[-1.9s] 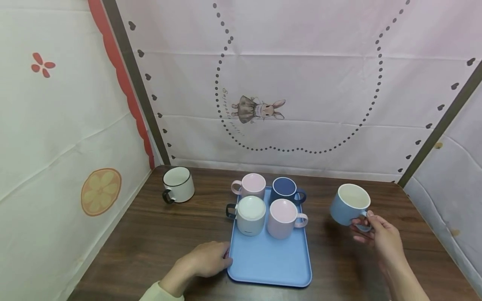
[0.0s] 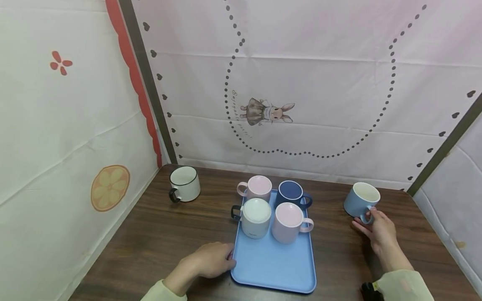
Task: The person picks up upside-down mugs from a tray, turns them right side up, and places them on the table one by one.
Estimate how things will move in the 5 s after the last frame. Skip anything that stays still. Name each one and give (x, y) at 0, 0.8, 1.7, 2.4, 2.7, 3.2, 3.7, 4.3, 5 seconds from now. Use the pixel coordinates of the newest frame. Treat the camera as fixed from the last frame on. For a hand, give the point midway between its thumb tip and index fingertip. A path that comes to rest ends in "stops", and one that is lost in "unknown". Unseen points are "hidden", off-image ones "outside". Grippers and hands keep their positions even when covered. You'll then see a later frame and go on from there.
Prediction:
left hand: (223, 262) (223, 262) (232, 252) (264, 243) (269, 240) (273, 234) (274, 233) (274, 233) (271, 235)
right hand: (357, 209) (358, 209) (354, 223) (317, 226) (308, 225) (300, 219) (296, 221) stops

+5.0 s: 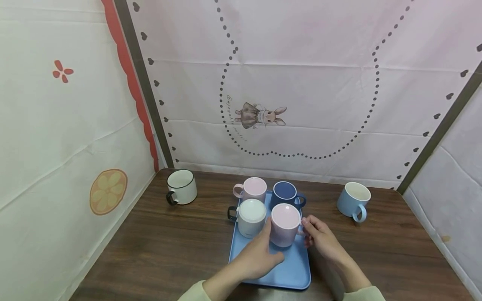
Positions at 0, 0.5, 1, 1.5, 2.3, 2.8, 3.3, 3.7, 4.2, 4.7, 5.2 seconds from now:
pink mug: (285, 225) (284, 227) (282, 234) (280, 239) (282, 234) (282, 233) (281, 238) (280, 237) (277, 237) stops
left hand: (266, 233) (263, 236) (262, 246) (261, 252) (258, 239) (260, 241) (261, 239) (262, 234) (263, 232) (267, 236) (264, 237)
right hand: (292, 223) (293, 225) (292, 232) (288, 238) (292, 236) (293, 237) (292, 237) (291, 242) (287, 246) (284, 249) (282, 250)

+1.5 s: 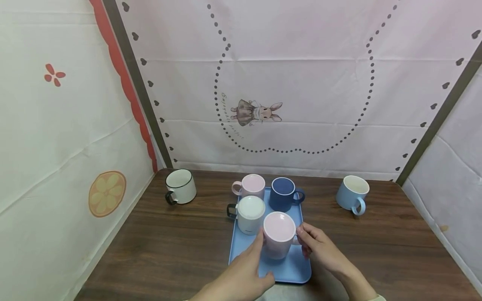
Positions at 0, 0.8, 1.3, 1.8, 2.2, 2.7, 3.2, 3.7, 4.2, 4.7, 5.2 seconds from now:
left hand: (260, 249) (257, 235) (259, 237) (260, 236) (261, 231) (262, 228) (266, 233) stops
right hand: (287, 233) (291, 232) (292, 232) (291, 233) (290, 237) (285, 241) (283, 244) (282, 246) (289, 231) (290, 222) (290, 228)

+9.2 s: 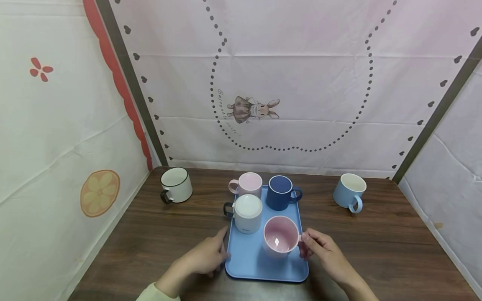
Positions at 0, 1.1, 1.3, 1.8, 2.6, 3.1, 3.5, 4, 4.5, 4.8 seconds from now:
pink mug: (281, 237) (309, 212) (314, 207) (320, 198) (324, 193) stops
right hand: (292, 239) (317, 220) (319, 215) (321, 207) (320, 202) (317, 201) (316, 200) (316, 199) (321, 201) (316, 205)

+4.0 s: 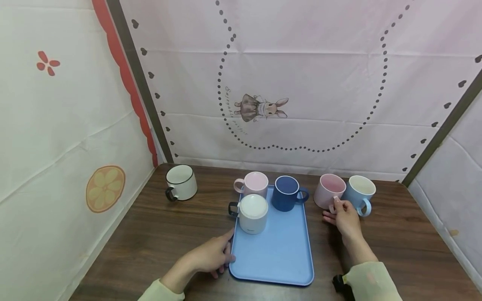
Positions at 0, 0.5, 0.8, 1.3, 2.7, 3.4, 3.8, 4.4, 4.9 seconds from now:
white ribbed mug with black handle: (253, 214) (253, 214) (253, 214) (253, 214) (252, 215) (252, 215) (254, 216) (262, 216) (272, 219)
left hand: (226, 242) (226, 242) (226, 242) (222, 234) (222, 208) (222, 209) (223, 210) (229, 211) (237, 215)
right hand: (323, 201) (328, 203) (323, 207) (303, 210) (255, 217) (256, 217) (258, 218) (262, 214) (270, 216)

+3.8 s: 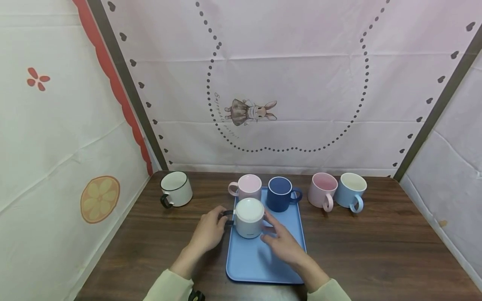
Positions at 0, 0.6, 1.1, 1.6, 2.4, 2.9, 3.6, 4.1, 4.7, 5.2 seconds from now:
white ribbed mug with black handle: (249, 218) (256, 218) (266, 220) (274, 226) (280, 231) (280, 235) (280, 234) (279, 233) (277, 234) (276, 238)
left hand: (218, 214) (223, 215) (231, 218) (239, 223) (243, 229) (245, 231) (234, 224) (241, 233) (246, 234) (245, 239)
right hand: (252, 219) (256, 216) (264, 217) (270, 222) (270, 225) (268, 231) (268, 231) (267, 232) (264, 234) (264, 235)

